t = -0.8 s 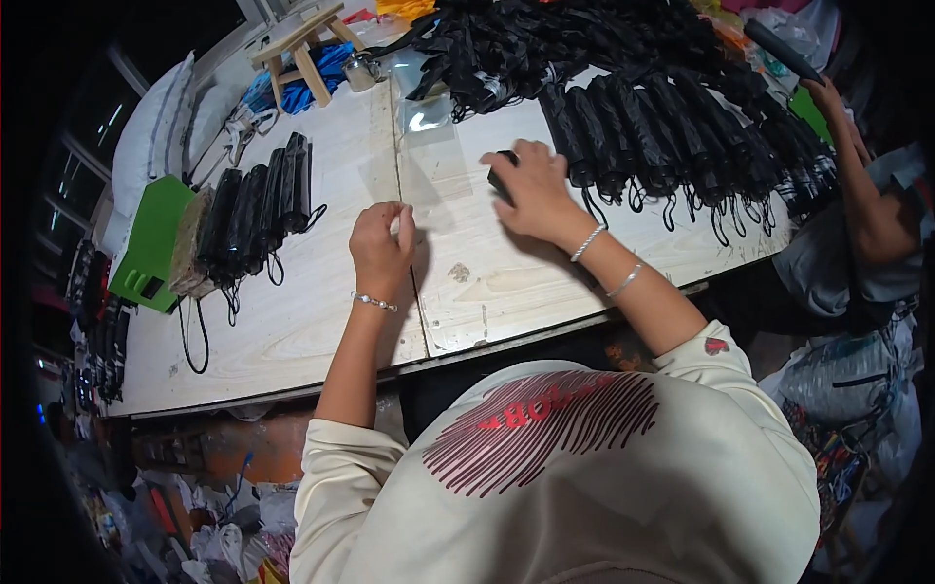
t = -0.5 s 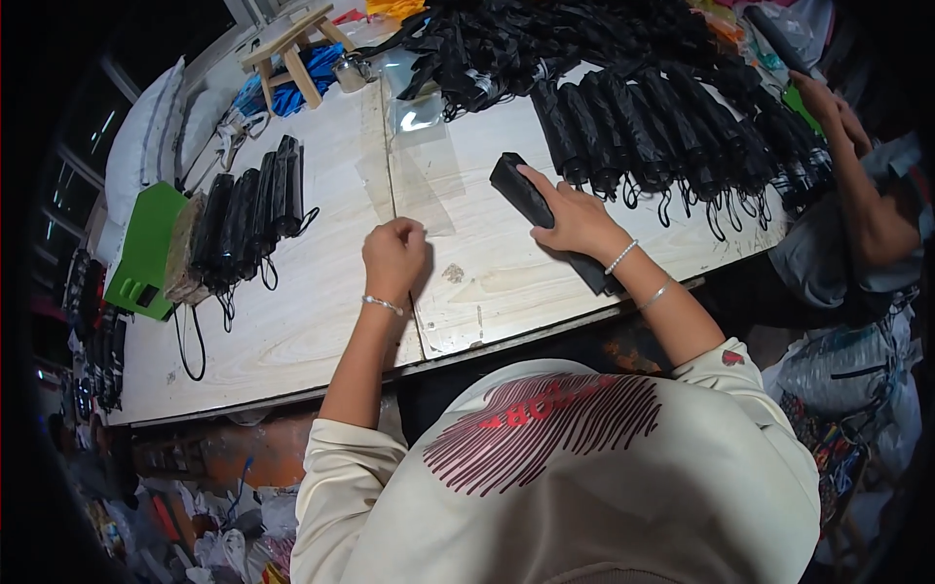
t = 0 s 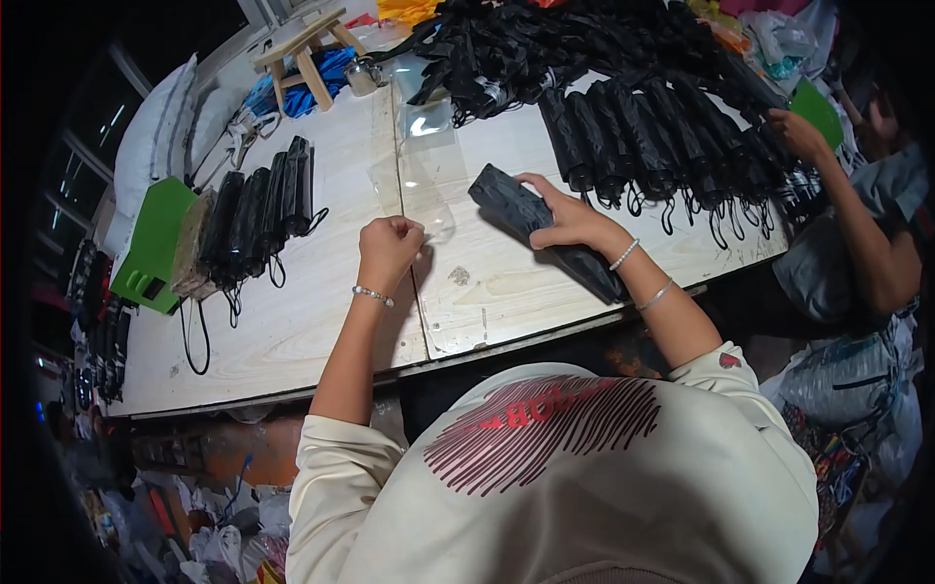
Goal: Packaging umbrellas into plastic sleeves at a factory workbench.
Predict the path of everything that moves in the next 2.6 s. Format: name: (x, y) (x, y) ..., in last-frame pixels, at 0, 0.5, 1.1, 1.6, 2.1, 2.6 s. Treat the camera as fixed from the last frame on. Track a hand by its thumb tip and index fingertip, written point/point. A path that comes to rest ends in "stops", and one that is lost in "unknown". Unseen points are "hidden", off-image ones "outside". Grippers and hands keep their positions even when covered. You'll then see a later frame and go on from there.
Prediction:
black folded umbrella: (545, 234) (512, 272) (512, 272) (512, 261) (502, 248) (500, 253)
clear plastic sleeve: (412, 200) (411, 201) (405, 197) (375, 199) (313, 182) (306, 199)
left hand: (414, 230)/(415, 235) (428, 241)/(428, 245) (425, 240)/(429, 236) (423, 230)/(424, 224) (413, 206)/(392, 182) (392, 213)/(405, 181)
right hand: (538, 239)/(520, 175) (504, 296)/(454, 251) (505, 289)/(475, 245) (502, 275)/(488, 229) (499, 267)/(488, 218) (496, 273)/(475, 219)

